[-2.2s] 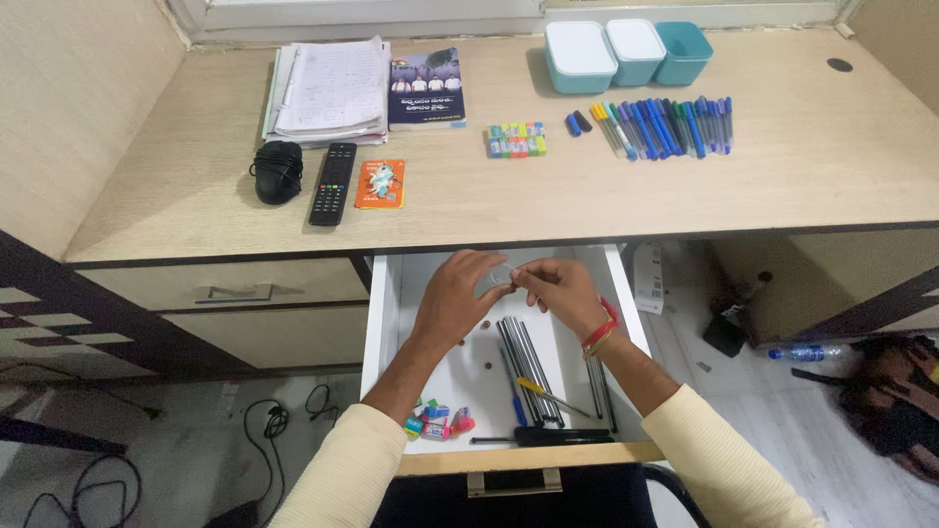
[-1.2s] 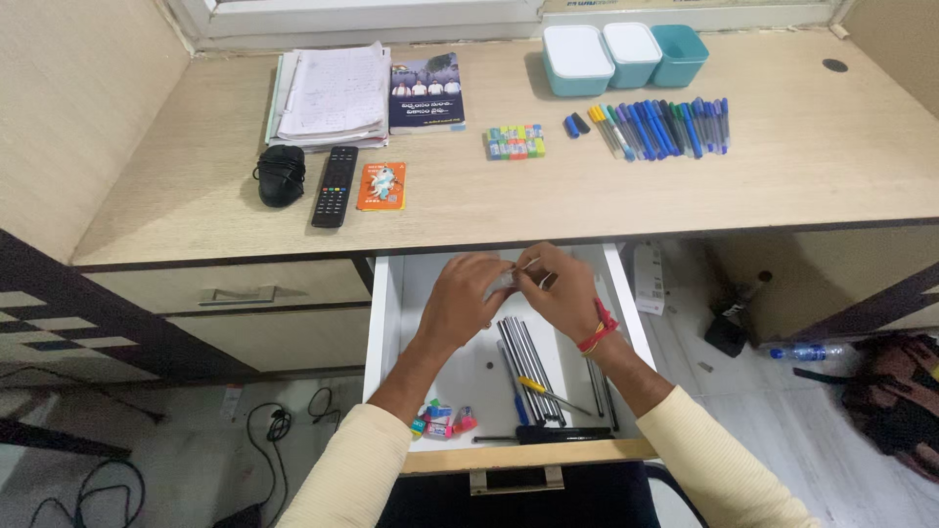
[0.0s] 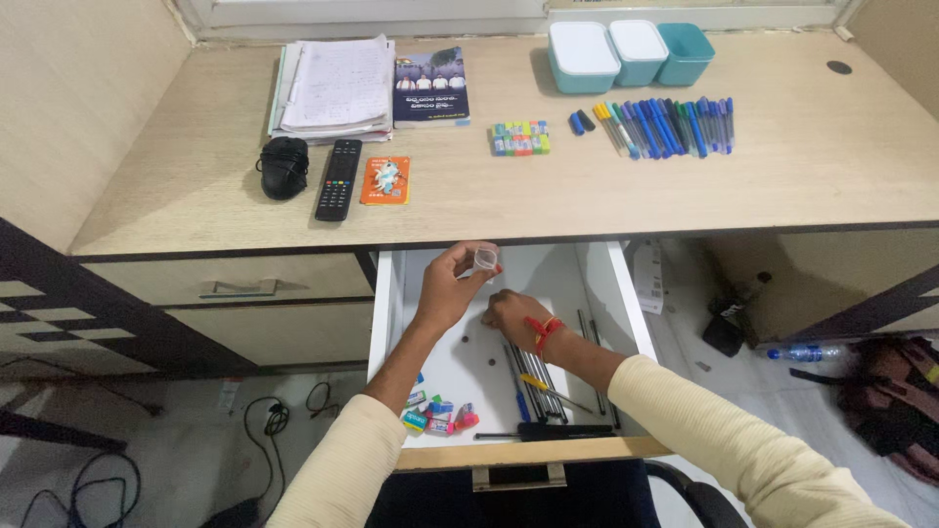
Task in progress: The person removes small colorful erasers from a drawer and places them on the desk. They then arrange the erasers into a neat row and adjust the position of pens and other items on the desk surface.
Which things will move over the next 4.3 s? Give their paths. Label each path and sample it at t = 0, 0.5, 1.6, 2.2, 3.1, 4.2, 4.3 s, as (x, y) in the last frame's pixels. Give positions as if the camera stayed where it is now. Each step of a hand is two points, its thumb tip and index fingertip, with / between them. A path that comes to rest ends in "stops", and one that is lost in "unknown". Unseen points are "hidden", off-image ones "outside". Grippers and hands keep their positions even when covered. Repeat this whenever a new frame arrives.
right hand: (496, 322)/(492, 323) (513, 279)/(508, 272) (495, 251)/(486, 242) (498, 275)/(489, 267) (491, 365)/(485, 369) (497, 254)/(496, 245) (492, 254)/(489, 246)

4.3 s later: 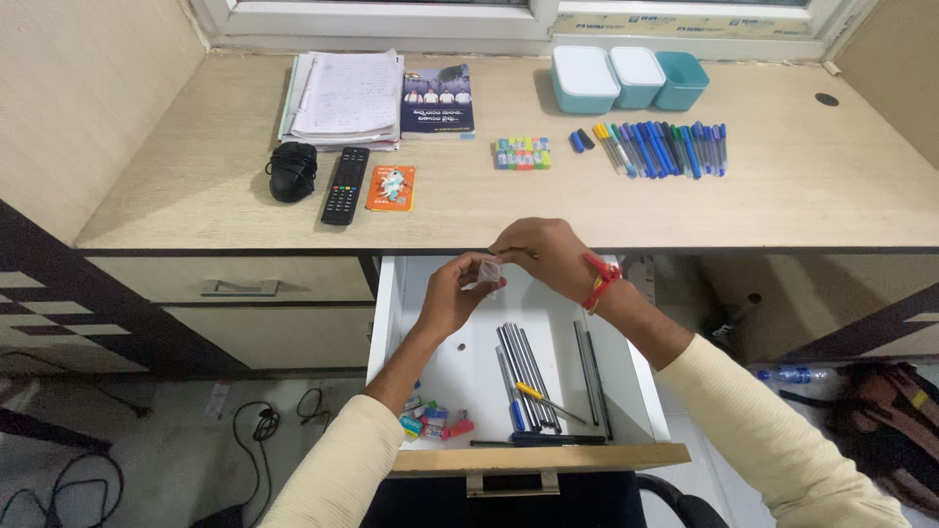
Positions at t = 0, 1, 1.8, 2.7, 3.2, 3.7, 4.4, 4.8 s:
small clear plastic pouch: (490, 271) (505, 279) (546, 276) (539, 288) (539, 288) (537, 288) (534, 283) (530, 280)
left hand: (497, 284)/(500, 263) (503, 296)/(499, 251) (469, 348)/(468, 322) (510, 290)/(512, 283) (541, 293)/(550, 268) (546, 302)/(524, 287) (521, 282)/(525, 270) (520, 276)/(528, 260)
right hand: (501, 258)/(499, 250) (516, 303)/(501, 258) (543, 291)/(547, 262) (533, 305)/(535, 277) (533, 308)/(537, 282) (537, 299)/(544, 278) (534, 300)/(542, 274) (542, 282)/(540, 280)

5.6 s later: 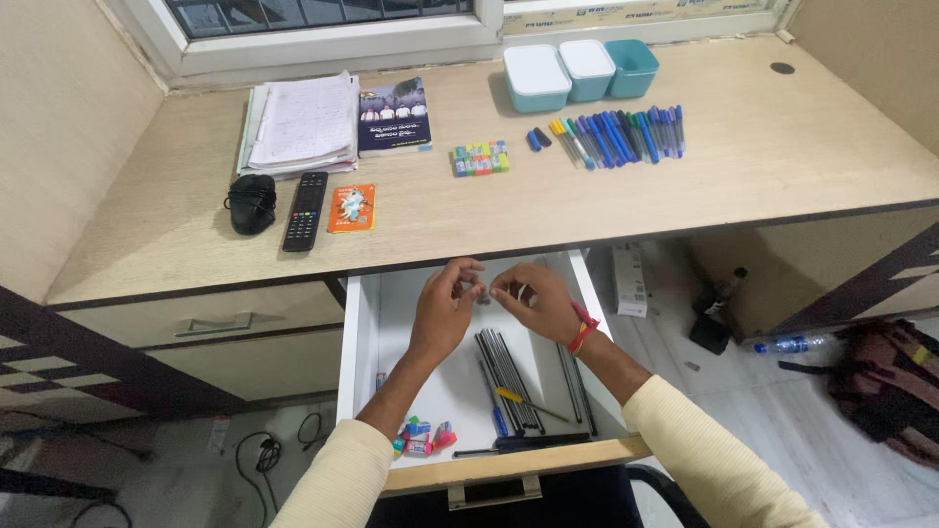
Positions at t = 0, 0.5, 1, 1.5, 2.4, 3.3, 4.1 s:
small clear plastic pouch: (484, 295) (484, 295) (484, 292) (491, 296) (500, 281) (475, 283) (398, 181)
left hand: (481, 288)/(480, 269) (482, 291)/(482, 257) (479, 290)/(469, 253) (486, 293)/(475, 257) (494, 294)/(490, 281) (480, 294)/(479, 289) (470, 313)/(467, 316)
right hand: (496, 296)/(496, 289) (495, 295)/(498, 287) (493, 293)/(500, 287) (500, 293)/(500, 289) (516, 270)/(511, 266) (487, 281)/(483, 276) (406, 172)/(402, 175)

